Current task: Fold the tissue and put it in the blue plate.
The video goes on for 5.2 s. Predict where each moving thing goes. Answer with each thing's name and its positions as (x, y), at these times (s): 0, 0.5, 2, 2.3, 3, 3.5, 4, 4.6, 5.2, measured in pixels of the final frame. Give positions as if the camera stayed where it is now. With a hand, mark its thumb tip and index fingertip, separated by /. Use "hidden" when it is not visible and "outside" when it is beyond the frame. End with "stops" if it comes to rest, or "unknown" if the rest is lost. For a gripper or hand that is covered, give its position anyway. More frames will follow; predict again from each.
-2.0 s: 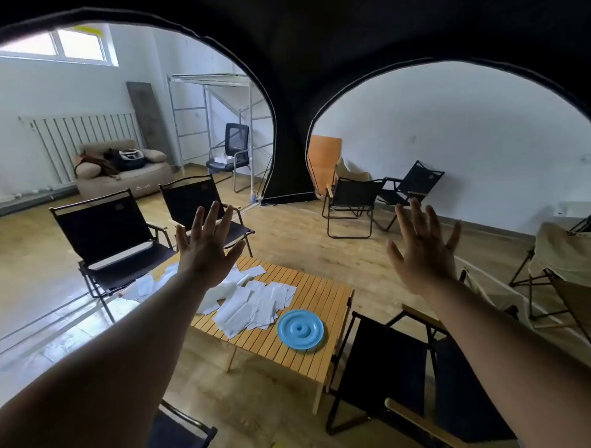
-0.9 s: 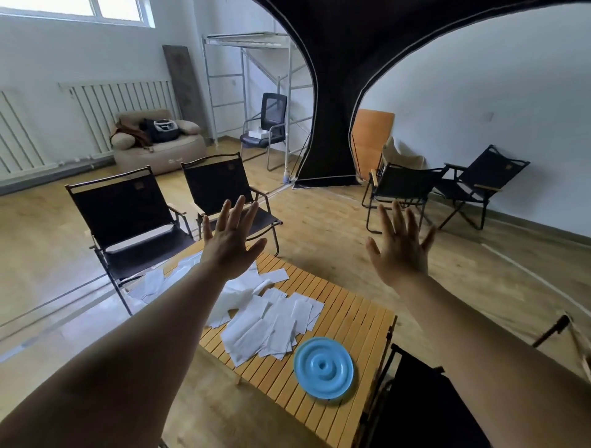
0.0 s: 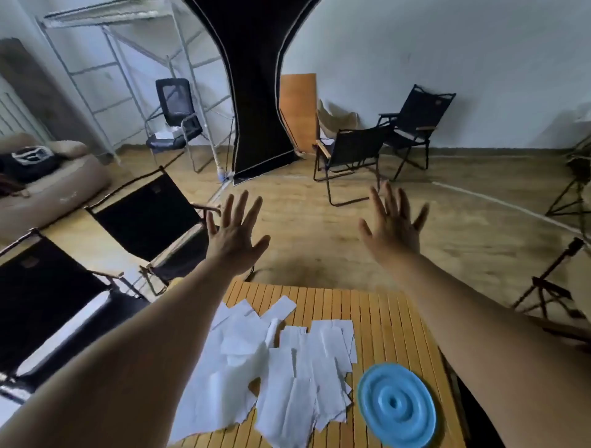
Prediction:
white paper tissue: (299, 406) (299, 406) (299, 406) (299, 406) (299, 406) (299, 406) (299, 406) (285, 397) (289, 391)
left hand: (269, 237)/(259, 197) (275, 255)/(269, 219) (269, 418)/(260, 386) (255, 438)/(247, 405) (267, 436)/(261, 399) (266, 430)/(265, 401) (269, 424)/(276, 417) (265, 418)/(269, 404) (262, 422)/(262, 395)
right hand: (360, 217)/(374, 185) (341, 239)/(355, 209) (305, 422)/(318, 396) (291, 441)/(303, 413) (285, 430)/(295, 402) (282, 436)/(294, 404) (280, 435)/(289, 404) (284, 427)/(284, 408) (284, 431)/(287, 421)

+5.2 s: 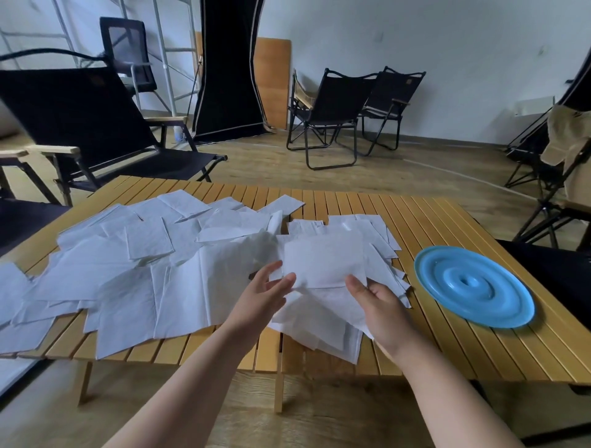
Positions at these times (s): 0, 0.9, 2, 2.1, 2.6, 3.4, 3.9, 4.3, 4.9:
white paper tissue: (323, 260) (328, 297) (320, 296) (318, 284) (285, 280) (416, 253) (468, 273) (468, 278) (461, 276)
left hand: (298, 277)/(285, 261) (297, 282)/(305, 276) (290, 266)/(294, 267) (282, 260)/(292, 268) (282, 267)/(296, 264) (336, 259)/(351, 258) (368, 266)/(384, 267) (373, 271)/(390, 272) (367, 268)/(380, 270)
right hand: (347, 275)/(339, 277) (352, 287)/(351, 270) (355, 284)/(355, 281) (356, 280)/(357, 275) (316, 293)/(315, 292) (439, 280)/(440, 274) (492, 298)/(492, 293) (501, 293)/(510, 296) (518, 313)/(532, 303)

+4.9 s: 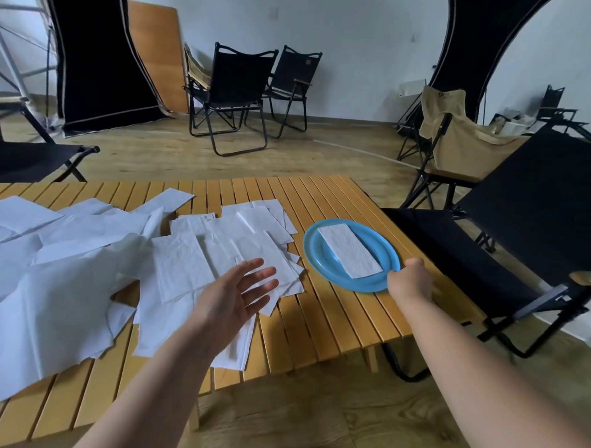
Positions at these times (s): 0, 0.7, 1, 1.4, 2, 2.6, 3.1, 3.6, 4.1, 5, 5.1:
left hand: (246, 262)/(263, 261) (202, 271)/(217, 268) (168, 272)/(182, 263) (134, 297)/(152, 280) (175, 289)/(176, 271) (177, 283)/(179, 280) (172, 284)/(176, 283) (176, 287)/(179, 288) (178, 286)/(183, 283) (167, 278)/(175, 273) (171, 278)/(178, 278)
right hand: (396, 275)/(406, 265) (304, 262)/(310, 245) (246, 282)/(249, 261) (209, 289)/(215, 266) (216, 284)/(218, 259) (217, 285)/(223, 265) (223, 286)/(231, 263) (214, 284)/(219, 265) (216, 280)/(209, 264) (205, 243)/(197, 242) (208, 242)/(200, 239)

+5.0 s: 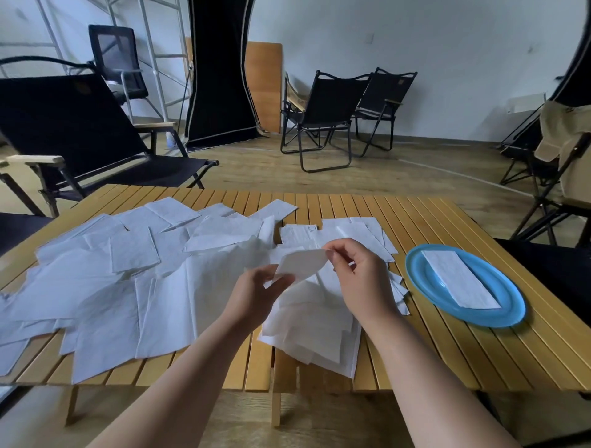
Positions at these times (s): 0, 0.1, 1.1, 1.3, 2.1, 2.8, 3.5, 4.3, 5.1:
white paper tissue: (301, 264) (302, 265) (245, 273) (256, 284) (260, 287) (263, 287) (250, 278) (261, 282) (262, 281)
white paper tissue: hidden hidden (294, 276) (296, 275) (302, 273) (287, 266) (264, 266) (275, 278) (276, 278)
left hand: (290, 278)/(296, 275) (294, 278)/(300, 280) (243, 269)/(246, 267) (252, 277)/(254, 275) (254, 290)/(254, 271) (254, 284)/(264, 276) (249, 280)/(270, 278) (243, 267)/(263, 264) (246, 267)/(264, 267)
right hand: (331, 251)/(325, 249) (334, 251)/(327, 248) (320, 282)/(325, 283) (316, 289)/(325, 299) (336, 285)/(331, 297) (300, 269)/(303, 268) (268, 304)/(260, 300) (304, 279)/(303, 286) (294, 284)/(296, 292)

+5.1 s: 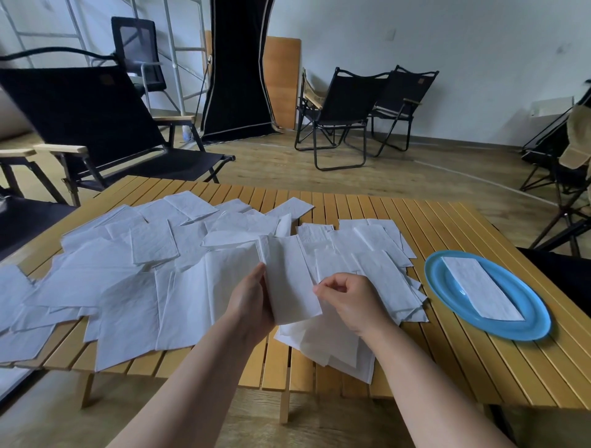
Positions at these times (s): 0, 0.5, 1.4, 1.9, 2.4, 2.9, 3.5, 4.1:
white paper tissue: (282, 280) (284, 279) (293, 273) (292, 267) (329, 284) (386, 257) (496, 276) (496, 282)
white paper tissue: (295, 277) (298, 275) (304, 270) (301, 265) (335, 281) (392, 254) (503, 274) (504, 281)
left hand: (266, 265)/(282, 266) (269, 263)/(282, 267) (292, 280)/(300, 271) (290, 277)/(300, 268) (294, 279)/(289, 271) (299, 268)/(316, 266) (352, 274)/(372, 277) (357, 275)/(378, 278)
right hand: (313, 285)/(315, 293) (318, 282)/(320, 289) (316, 283)/(316, 292) (319, 286)/(317, 293) (352, 291)/(354, 304) (404, 276)/(400, 280) (519, 294)/(514, 298) (510, 302)/(512, 309)

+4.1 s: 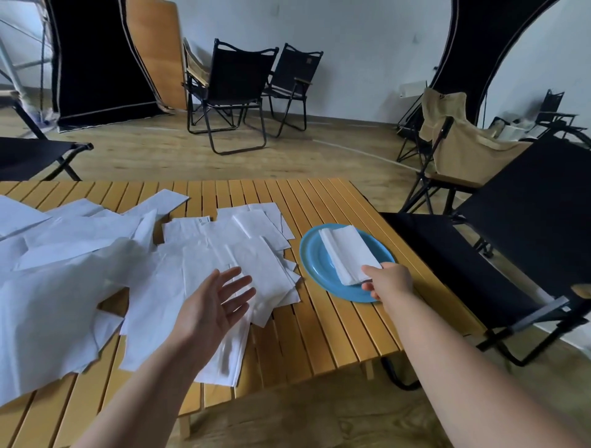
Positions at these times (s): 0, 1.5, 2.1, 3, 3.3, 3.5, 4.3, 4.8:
white paper tissue: (351, 253) (329, 265) stops
white paper tissue: (357, 251) (335, 264) stops
white paper tissue: (208, 266) (208, 266) (180, 262) (195, 296) (194, 299) (190, 290) (138, 296) (121, 293)
left hand: (218, 272)/(244, 270) (131, 318)/(157, 295) (127, 313)/(133, 282) (149, 287)/(154, 278) (149, 287)/(153, 281) (148, 282)/(147, 282) (86, 275)/(147, 262) (36, 285)/(120, 268)
right hand: (368, 267)/(371, 273) (186, 312)/(185, 292) (193, 267)/(189, 280) (219, 276)/(220, 251) (221, 279)/(219, 271) (221, 272)/(222, 270) (165, 299)/(167, 307) (116, 334)/(122, 344)

